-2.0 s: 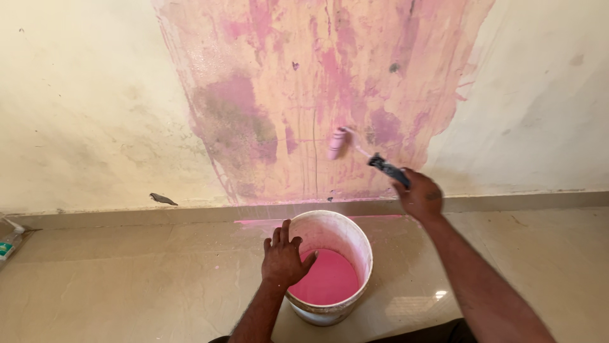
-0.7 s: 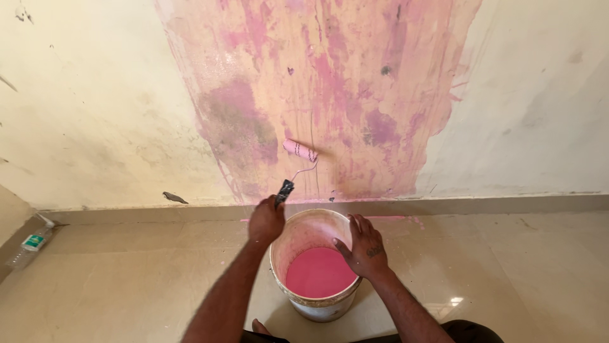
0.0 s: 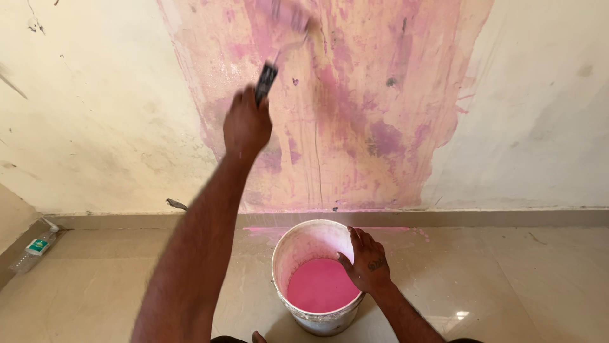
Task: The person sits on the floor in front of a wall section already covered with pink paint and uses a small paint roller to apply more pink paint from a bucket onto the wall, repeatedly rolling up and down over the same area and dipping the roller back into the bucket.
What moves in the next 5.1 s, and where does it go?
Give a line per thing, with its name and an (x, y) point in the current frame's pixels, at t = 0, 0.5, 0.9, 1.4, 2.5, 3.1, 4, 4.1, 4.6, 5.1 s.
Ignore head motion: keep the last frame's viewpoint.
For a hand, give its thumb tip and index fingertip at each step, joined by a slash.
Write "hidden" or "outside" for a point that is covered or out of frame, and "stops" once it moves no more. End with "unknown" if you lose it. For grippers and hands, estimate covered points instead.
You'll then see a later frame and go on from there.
small pink paint roller with black handle: (270, 69) (270, 2) (263, 137) (255, 194) outside (257, 182) (268, 234) (268, 235) (249, 247) (268, 249)
left hand: (265, 101)/(251, 89) (260, 40)/(245, 28) (264, 159)/(256, 152) (254, 210)/(248, 211) (248, 12)/(239, 20) (258, 199)/(251, 195) (270, 239)/(265, 249) (271, 239)/(267, 250) (250, 252)/(246, 267) (270, 254)/(266, 266)

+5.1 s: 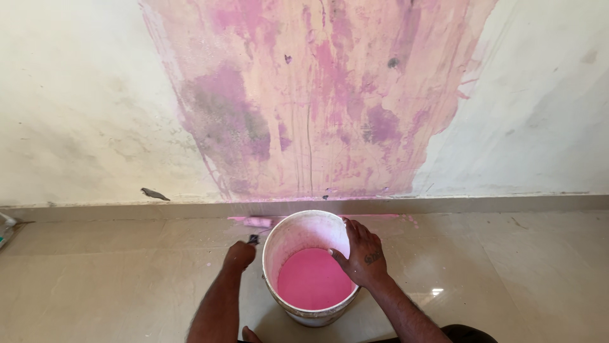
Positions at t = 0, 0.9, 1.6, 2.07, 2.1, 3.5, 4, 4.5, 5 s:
small pink paint roller with black handle: (253, 237) (302, 208) (330, 172) (324, 120) (324, 116) (311, 106) (286, 155) (259, 185) (321, 171)
left hand: (256, 242)/(251, 254) (305, 195)/(303, 202) (327, 148)/(323, 156) (320, 99)/(318, 104) (319, 95)/(317, 99) (303, 152)/(291, 125) (274, 187)/(264, 171) (244, 211)/(237, 197) (294, 182)/(295, 171)

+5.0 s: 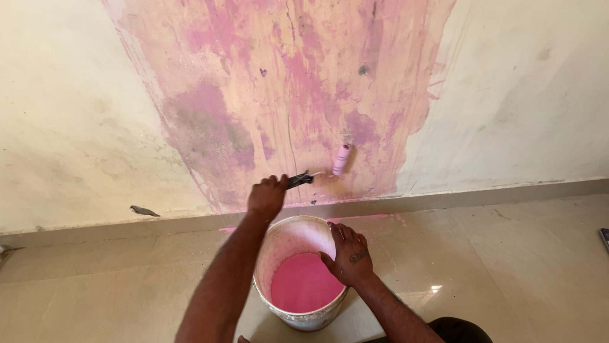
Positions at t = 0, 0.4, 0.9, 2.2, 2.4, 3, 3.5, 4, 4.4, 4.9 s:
small pink paint roller with black handle: (306, 177) (321, 175) (236, 193) (332, 167) (333, 171) (257, 206) (234, 222) (282, 195) (270, 172) (207, 143)
left hand: (280, 189)/(281, 179) (301, 190)/(294, 181) (219, 214)/(211, 204) (311, 182)/(305, 173) (312, 183)/(307, 175) (238, 222)/(233, 213) (221, 240)/(213, 233) (262, 208)/(258, 200) (247, 189)/(242, 179) (194, 172)/(179, 162)

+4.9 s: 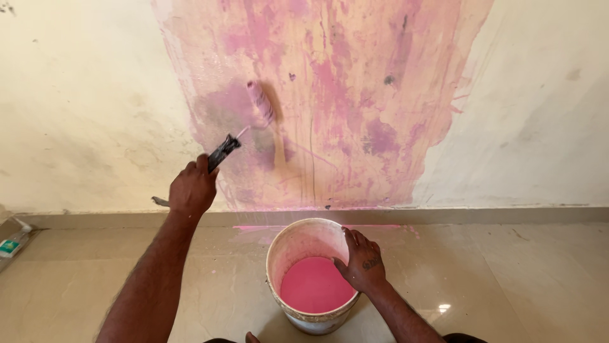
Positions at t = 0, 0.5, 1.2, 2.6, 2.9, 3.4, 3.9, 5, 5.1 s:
small pink paint roller with black handle: (231, 143) (233, 37) outside (263, 236) (264, 228) (262, 192) (254, 137) (258, 212) (251, 218)
left hand: (217, 169)/(204, 160) (231, 79)/(221, 80) (235, 33)/(232, 55) (266, 243)/(264, 259) (267, 232)/(261, 248) (256, 200)/(255, 218) (240, 150)/(239, 172) (255, 234)/(247, 232) (247, 239)/(240, 238)

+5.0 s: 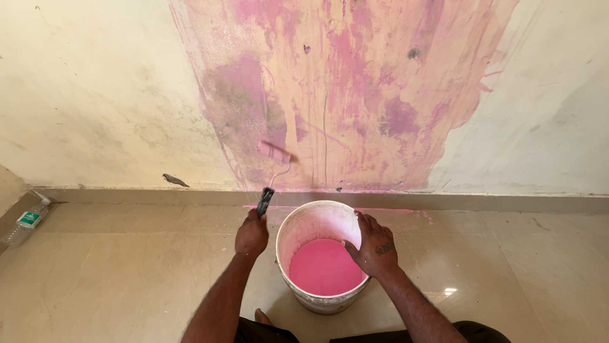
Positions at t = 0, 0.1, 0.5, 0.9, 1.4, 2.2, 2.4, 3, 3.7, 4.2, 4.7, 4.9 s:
small pink paint roller with black handle: (268, 191) (261, 198) (259, 169) (278, 95) (282, 140) (241, 165) (264, 164) (346, 162) (282, 168) (258, 169) (242, 169) (230, 167)
left hand: (265, 213)/(257, 211) (257, 218)/(250, 217) (254, 193)/(247, 188) (265, 128)/(255, 117) (263, 162)/(256, 148) (227, 185)/(219, 176) (247, 183)/(241, 170) (326, 174)/(322, 163) (264, 184)/(259, 172) (243, 188)/(236, 177) (228, 188)/(220, 180) (220, 190)/(211, 184)

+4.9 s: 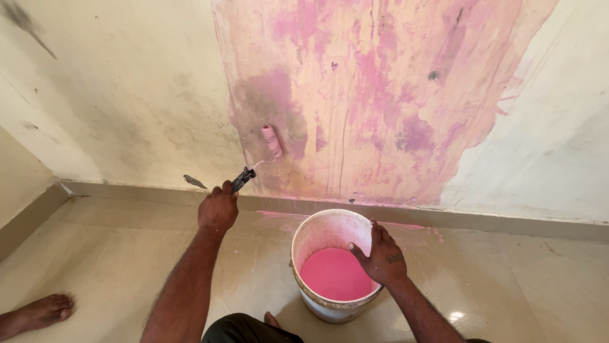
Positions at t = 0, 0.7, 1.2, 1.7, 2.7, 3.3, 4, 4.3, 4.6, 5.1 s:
small pink paint roller with black handle: (248, 173) (269, 144) (280, 62) outside (293, 88) (291, 187) (285, 218) (286, 225) (285, 225) (284, 219)
left hand: (238, 195)/(229, 188) (264, 169)/(262, 169) (277, 97)/(274, 97) (284, 21)/(287, 37) (292, 120)/(287, 121) (287, 208)/(281, 204) (286, 229)/(283, 237) (286, 234)/(284, 243) (286, 236)/(284, 246) (284, 229)/(282, 241)

